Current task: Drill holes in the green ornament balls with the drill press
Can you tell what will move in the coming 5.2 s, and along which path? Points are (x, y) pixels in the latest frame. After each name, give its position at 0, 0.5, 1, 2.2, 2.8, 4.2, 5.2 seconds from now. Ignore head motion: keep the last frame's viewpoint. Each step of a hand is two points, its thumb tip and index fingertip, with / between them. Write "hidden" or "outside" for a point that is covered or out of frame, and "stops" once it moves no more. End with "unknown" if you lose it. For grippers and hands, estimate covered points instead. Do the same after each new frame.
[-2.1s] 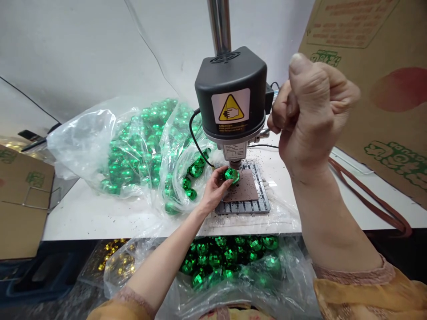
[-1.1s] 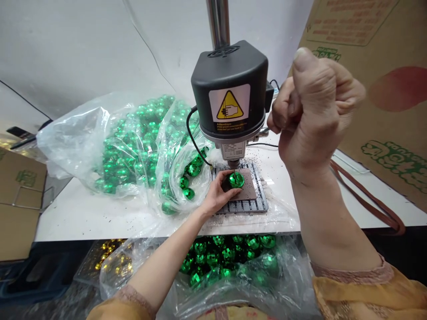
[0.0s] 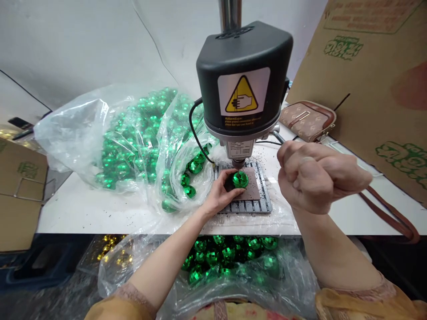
green faceted ornament ball: hidden hidden hidden (223, 181) (233, 175) (239, 180) (226, 243)
metal drill press lever: (279, 139) (280, 130) (276, 133) (282, 133) (284, 131) (279, 138) (277, 137)
left hand: (245, 189)/(237, 172) (244, 187)/(231, 174) (218, 223)/(226, 217) (226, 180)/(219, 169) (239, 181)/(232, 166) (245, 188)/(236, 171) (233, 257)/(230, 233)
right hand: (286, 165)/(313, 186) (320, 57)/(318, 123) (333, 56)/(328, 125) (341, 60)/(318, 130) (342, 62)/(324, 132) (300, 153)/(322, 180) (332, 69)/(320, 133)

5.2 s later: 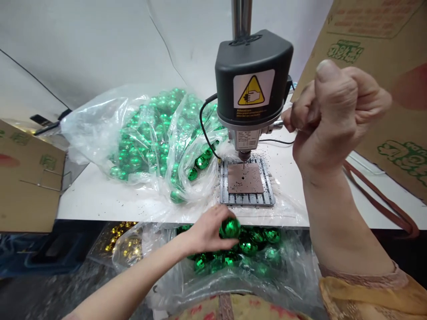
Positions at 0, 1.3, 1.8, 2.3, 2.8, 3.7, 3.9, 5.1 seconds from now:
green faceted ornament ball: hidden (233, 178) (237, 171) (239, 172) (244, 174) (244, 174) (244, 174) (228, 248)
metal drill press lever: (279, 125) (284, 122) (287, 122) (286, 122) (286, 120) (282, 127) (281, 128) (279, 130)
left hand: (237, 242)/(235, 221) (238, 183)/(233, 169) (242, 177)/(241, 162) (246, 178)/(241, 165) (251, 181)/(243, 166) (251, 181)/(242, 166) (251, 181)/(242, 166) (231, 262)/(233, 244)
right hand: (322, 69)/(314, 121) (329, 77)/(315, 129) (330, 77)/(318, 131) (333, 77)/(319, 130) (325, 80)/(322, 130) (303, 134)/(317, 160) (295, 141)/(317, 166) (327, 44)/(323, 107)

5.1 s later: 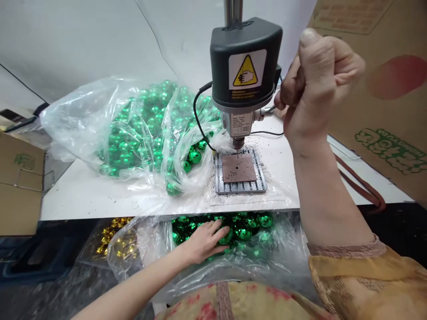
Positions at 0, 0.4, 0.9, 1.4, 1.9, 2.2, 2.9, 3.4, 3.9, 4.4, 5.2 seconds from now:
green faceted ornament ball: hidden hidden hidden hidden hidden hidden (213, 170) (220, 160) (231, 155) (236, 159) (235, 158)
metal drill press lever: (270, 111) (267, 112) (265, 112) (264, 112) (263, 109) (264, 110) (270, 105) (271, 103) (272, 102) (270, 102) (268, 110)
left hand: (228, 247)/(229, 230) (225, 256)/(236, 234) (246, 285)/(260, 279) unknown
right hand: (309, 26)/(307, 86) (305, 28)/(306, 89) (299, 32)/(309, 85) (295, 34)/(303, 90) (297, 42)/(304, 92) (299, 41)/(302, 93) (305, 35)/(303, 92) (307, 29)/(305, 90) (309, 27)/(306, 90) (307, 27)/(308, 88) (294, 101)/(303, 135)

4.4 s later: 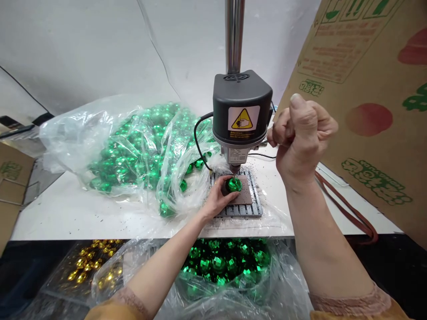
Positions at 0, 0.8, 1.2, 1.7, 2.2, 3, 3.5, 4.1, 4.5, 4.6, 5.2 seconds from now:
green faceted ornament ball: (234, 186) (234, 185) (234, 186) (235, 186) (230, 187) (212, 282) stops
green faceted ornament ball: hidden hidden hidden hidden hidden hidden (202, 176) (216, 184) (217, 184) (216, 184) (221, 181)
left hand: (239, 192)/(233, 178) (239, 193)/(233, 179) (239, 193)/(233, 178) (239, 193)/(233, 178) (236, 193)/(228, 180) (201, 171)/(206, 163) (207, 180)/(205, 169) (211, 177)/(216, 177) (213, 174)/(216, 173) (214, 175)/(216, 173) (224, 180)/(220, 171)
right hand: (293, 95)/(297, 135) (285, 145)/(295, 173) (283, 153)/(297, 176) (274, 165)/(289, 183) (292, 107)/(293, 141) (291, 110)/(285, 145) (294, 110)/(288, 148) stops

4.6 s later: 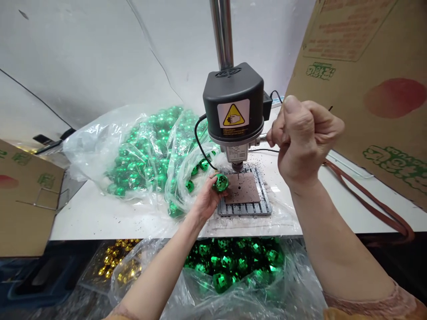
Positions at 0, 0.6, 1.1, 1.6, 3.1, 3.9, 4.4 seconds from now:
green faceted ornament ball: (221, 183) (226, 179) (235, 179) (240, 183) (239, 184) (237, 229) hidden
left hand: (217, 174)/(220, 172) (229, 178)/(224, 170) (240, 184)/(234, 170) (247, 190)/(241, 174) (246, 190)/(238, 176) (246, 238)/(237, 218) unknown
right hand: (288, 99)/(288, 140) (288, 98)/(290, 140) (289, 98)/(291, 140) (292, 101)/(283, 138) (274, 156)/(298, 178) (280, 78)/(286, 123) (279, 77)/(285, 121)

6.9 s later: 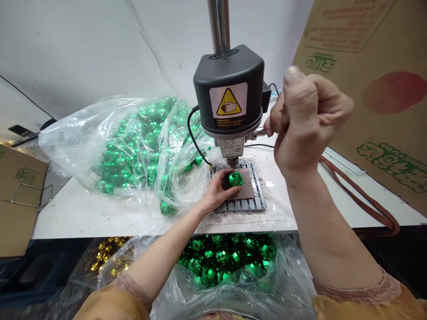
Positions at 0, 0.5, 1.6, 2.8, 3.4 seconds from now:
metal drill press lever: (261, 132) (264, 134) (264, 141) (260, 131) (263, 129)
right hand: (290, 73)/(291, 123) (287, 124)/(297, 161) (268, 162)/(286, 182) (285, 81)/(284, 125) (286, 76)/(287, 128)

